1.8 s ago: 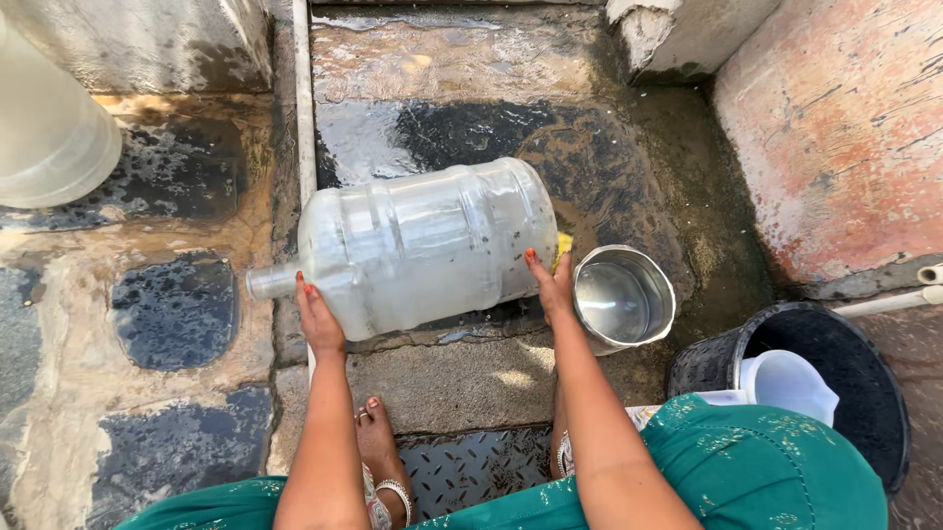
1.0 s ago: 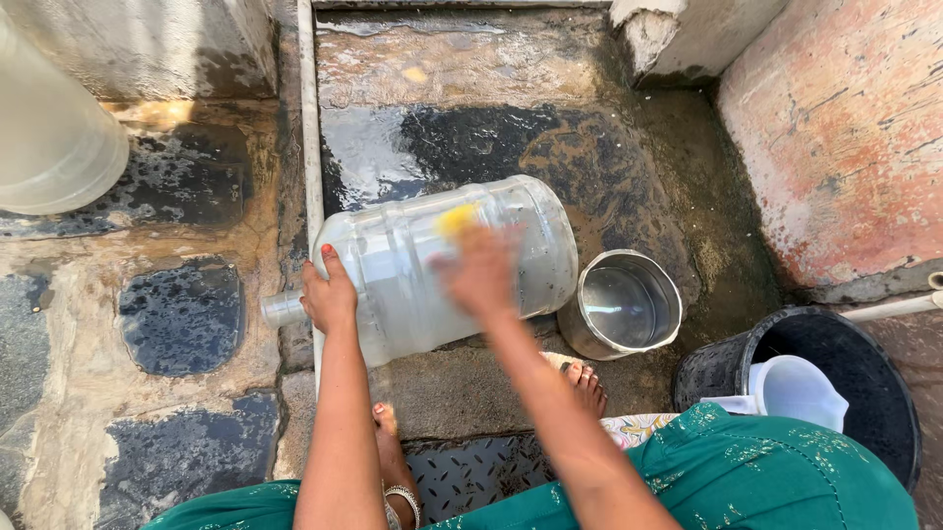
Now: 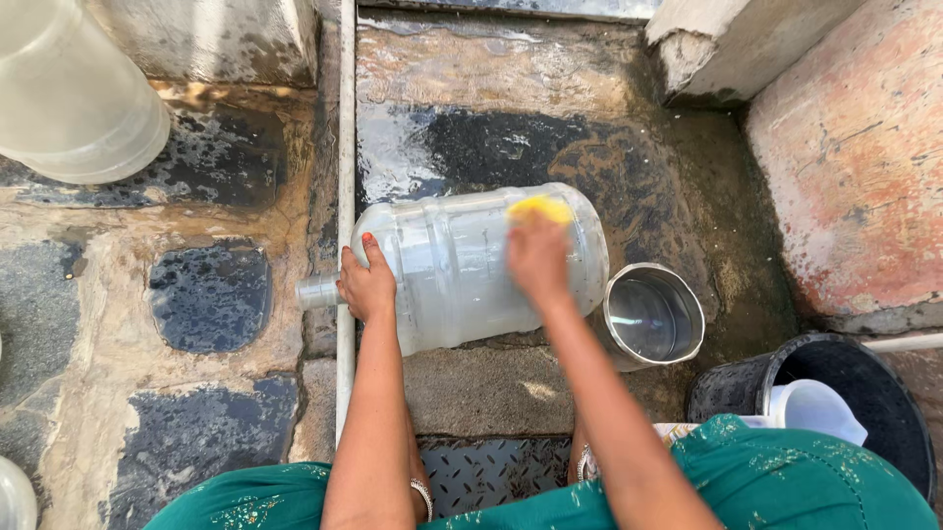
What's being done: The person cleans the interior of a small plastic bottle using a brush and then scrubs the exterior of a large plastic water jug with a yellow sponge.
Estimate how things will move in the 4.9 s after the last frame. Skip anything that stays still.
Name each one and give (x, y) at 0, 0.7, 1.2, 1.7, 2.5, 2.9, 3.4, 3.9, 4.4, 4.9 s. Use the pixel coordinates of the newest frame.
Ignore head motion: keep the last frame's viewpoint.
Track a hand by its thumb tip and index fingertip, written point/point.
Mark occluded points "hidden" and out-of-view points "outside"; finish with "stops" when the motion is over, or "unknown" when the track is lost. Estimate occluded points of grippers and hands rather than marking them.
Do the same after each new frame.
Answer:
large clear plastic water jug: (471, 268) (469, 265) (467, 259) (467, 259) (471, 255) (471, 251) (461, 242) (466, 265) (459, 262) (456, 257)
yellow sponge: (539, 212) (500, 255) (466, 243) (474, 254) (422, 258) (464, 224) (593, 243) (493, 214) (570, 228) (569, 238)
left hand: (370, 236)/(344, 246) (368, 231)/(342, 242) (446, 243)/(428, 243) (465, 277)/(454, 271) (373, 226)/(368, 209) (394, 229)/(375, 206) (356, 259)/(334, 241) (369, 225)/(369, 215) (358, 223)/(367, 215) (345, 225)/(337, 222)
right hand: (520, 231)/(520, 223) (507, 238)/(502, 214) (480, 244)/(480, 216) (487, 253)/(484, 240) (425, 283)/(434, 244) (447, 269)/(468, 229) (577, 232)/(584, 229) (452, 245)/(493, 211) (529, 249)/(563, 220) (536, 255)/(568, 232)

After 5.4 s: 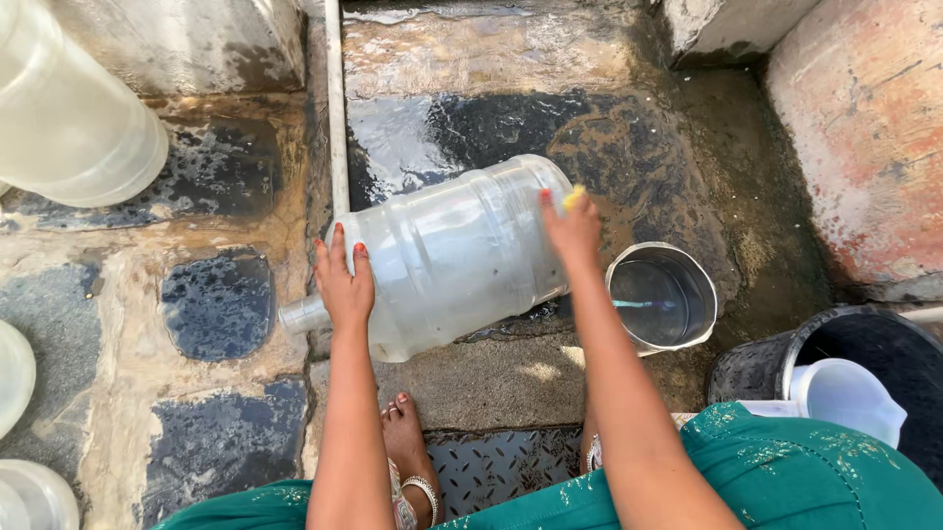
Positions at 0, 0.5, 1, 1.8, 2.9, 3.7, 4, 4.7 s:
large clear plastic water jug: (445, 258) (449, 247) (449, 247) (447, 251) (441, 238) (432, 242) (433, 242) (432, 233)
yellow sponge: (573, 197) (512, 219) (425, 275) (566, 186) (511, 235) (505, 200) (433, 258) (495, 234)
left hand: (362, 249)/(336, 227) (352, 230)/(335, 212) (351, 226)/(334, 211) (349, 237)/(323, 234) (333, 220)/(317, 219) (339, 237)/(309, 245) (340, 232)/(312, 240) (339, 223)/(310, 233)
right hand: (538, 197)/(583, 194) (479, 263)/(510, 216) (427, 324)/(444, 268) (522, 197)/(574, 181) (485, 269)/(514, 228) (463, 236)/(511, 202) (423, 304)/(438, 256) (459, 281)/(493, 237)

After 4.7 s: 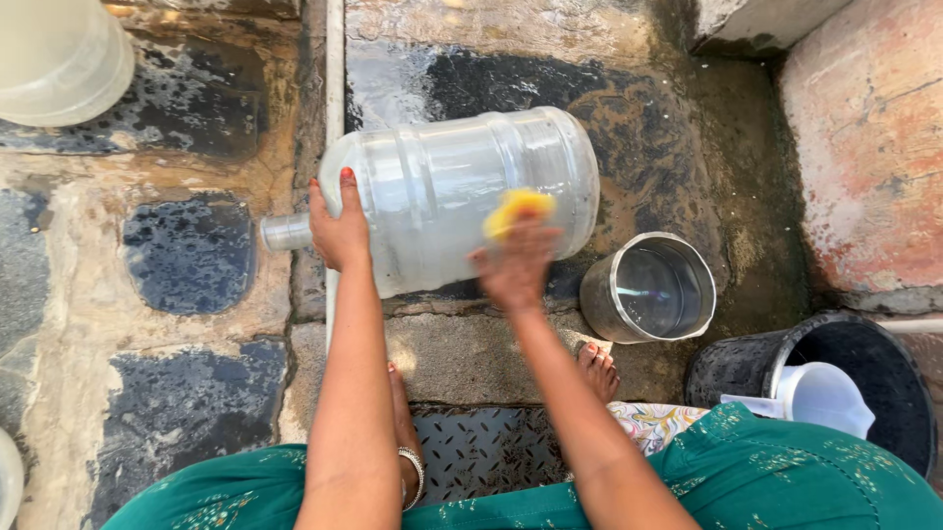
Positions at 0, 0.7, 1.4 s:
yellow sponge: (519, 212) (590, 179) (584, 206)
left hand: (350, 176)/(312, 182) (367, 193)/(327, 168) (371, 187)/(332, 164)
right hand: (472, 256)/(517, 215) (550, 172)/(594, 165) (570, 215)/(591, 188)

